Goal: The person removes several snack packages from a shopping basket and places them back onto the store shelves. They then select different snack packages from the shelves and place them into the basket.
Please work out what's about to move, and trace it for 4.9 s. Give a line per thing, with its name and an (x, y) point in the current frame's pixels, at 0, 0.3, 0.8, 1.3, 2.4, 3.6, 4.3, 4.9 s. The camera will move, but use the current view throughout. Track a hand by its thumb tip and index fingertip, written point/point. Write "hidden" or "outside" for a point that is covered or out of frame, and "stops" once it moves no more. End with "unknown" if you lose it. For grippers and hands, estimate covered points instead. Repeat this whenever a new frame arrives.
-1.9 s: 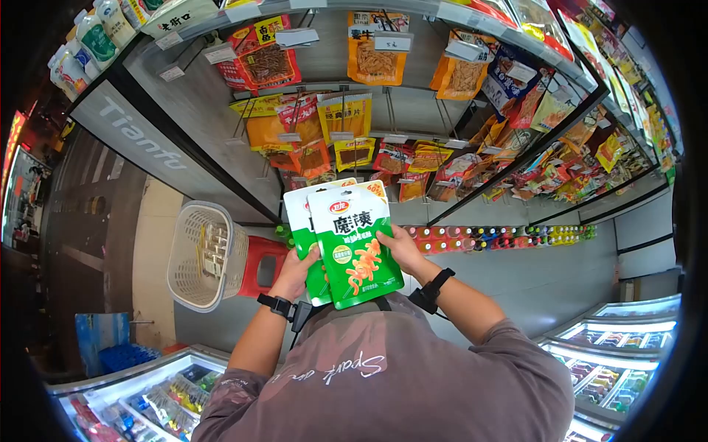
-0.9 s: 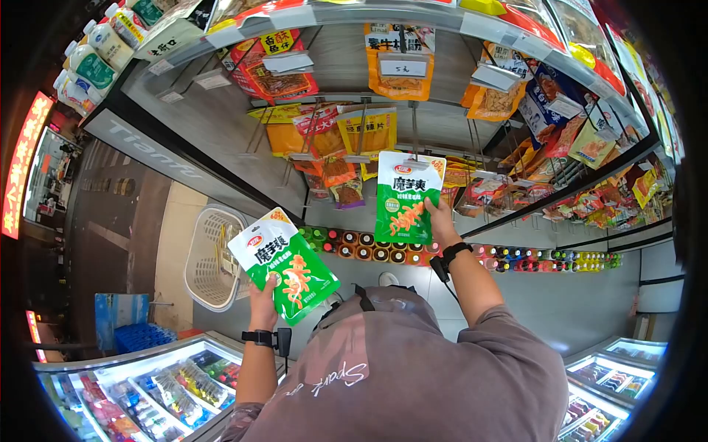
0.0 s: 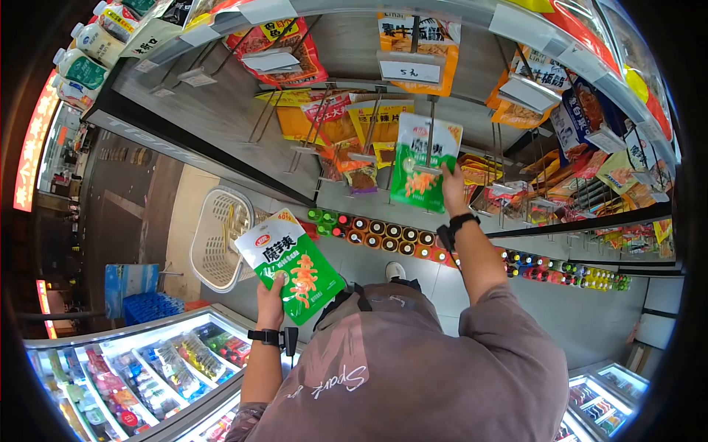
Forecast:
green and white konjac snack pouch: (425, 162) (428, 138) (430, 129) (430, 129) (430, 129) hidden hidden hidden
green and white konjac snack pouch: (290, 265) (292, 270) (326, 257) (416, 211) (418, 195) (424, 134) (424, 137) (427, 150)
left hand: (281, 275)/(282, 270) (283, 279)/(284, 274) (316, 274)/(318, 266) (313, 284)/(314, 271) (291, 313)/(293, 311) (294, 334)/(295, 333) (295, 313)/(298, 312) (239, 295)/(240, 292)
right hand: (444, 164)/(440, 164) (444, 144)/(448, 147) (364, 252)/(362, 234) (429, 214)/(433, 208) (436, 188)/(438, 183) (442, 134)/(454, 130) (445, 134)/(449, 132) (429, 198)/(433, 197)

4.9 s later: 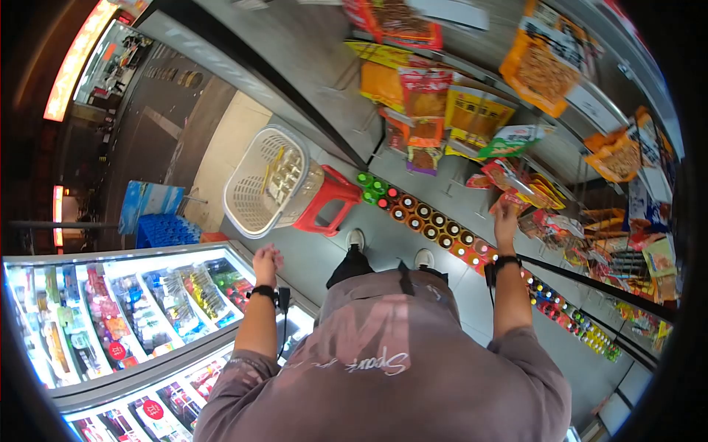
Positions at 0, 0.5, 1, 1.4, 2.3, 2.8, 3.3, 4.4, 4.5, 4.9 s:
bunch of clear yellow-edged pork jerky packs: (283, 173) (283, 173) (283, 173) (280, 178) (274, 171) (276, 170) (275, 174) (263, 171) (258, 170) (231, 173)
left hand: (271, 249)/(273, 245) (264, 200)/(263, 201) (279, 194)/(277, 205) (281, 188)/(282, 195) (277, 178)/(283, 181) (277, 175)/(284, 177) (275, 179)/(281, 182) (263, 175)/(266, 175) (258, 175)/(259, 173) (222, 179)/(227, 174)
right hand: (497, 206)/(499, 206) (419, 286)/(422, 287) (376, 270)/(382, 269) (368, 272)/(375, 271) (350, 257)/(358, 257) (346, 263)/(354, 263) (347, 279)/(355, 279) (357, 296)/(364, 295) (360, 293)/(366, 291) (374, 276)/(380, 274)

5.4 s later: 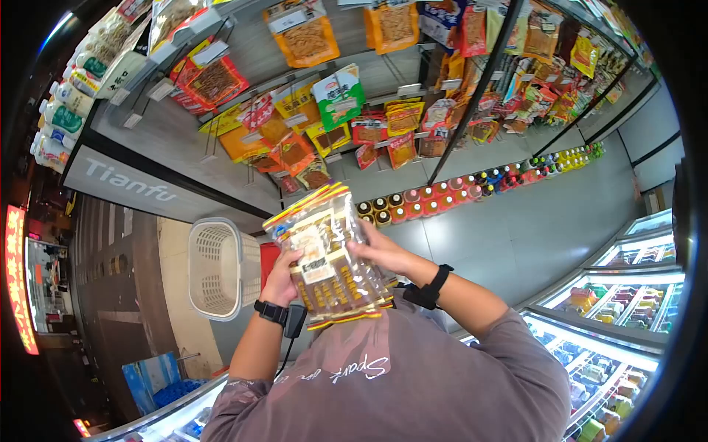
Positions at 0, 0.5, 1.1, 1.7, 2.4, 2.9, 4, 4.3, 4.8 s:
bunch of clear yellow-edged pork jerky packs: (327, 256) (385, 231) (324, 218) (326, 214) (330, 217) (330, 214) (346, 169) (317, 171) (331, 195)
clear yellow-edged pork jerky pack: hidden hidden (344, 203) (419, 133) (412, 116) (406, 100) (388, 71) stops
clear yellow-edged pork jerky pack: hidden hidden hidden hidden hidden hidden hidden (364, 157) (430, 133)
left hand: (297, 253)/(307, 241) (346, 224)/(358, 202) (323, 215)/(330, 199) (302, 223)/(305, 213) (303, 227)/(306, 221) (306, 224)/(303, 220) (319, 179)/(315, 169) (324, 174)/(323, 164) (307, 199)/(310, 192)
right hand: (349, 241)/(351, 221) (415, 223)/(412, 208) (382, 207)/(388, 192) (437, 144)/(430, 136) (420, 129)/(419, 124) (413, 106)/(413, 101) (369, 161)/(369, 150) (382, 162)/(383, 154) (444, 138)/(444, 131)

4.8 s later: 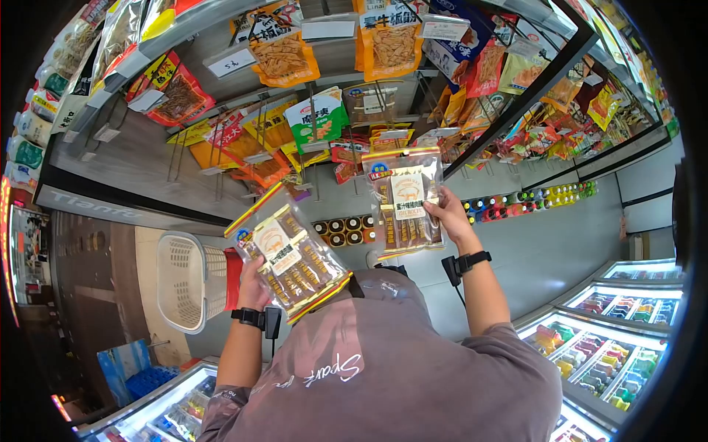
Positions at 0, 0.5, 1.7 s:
bunch of clear yellow-edged pork jerky packs: (288, 253) (291, 261) (286, 272)
clear yellow-edged pork jerky pack: (406, 202) (390, 178) (376, 105)
left hand: (262, 258)/(267, 245) (264, 268)/(266, 255) (265, 284)/(258, 270)
right hand: (423, 204)/(425, 190) (404, 183)/(409, 170) (384, 157)/(388, 152)

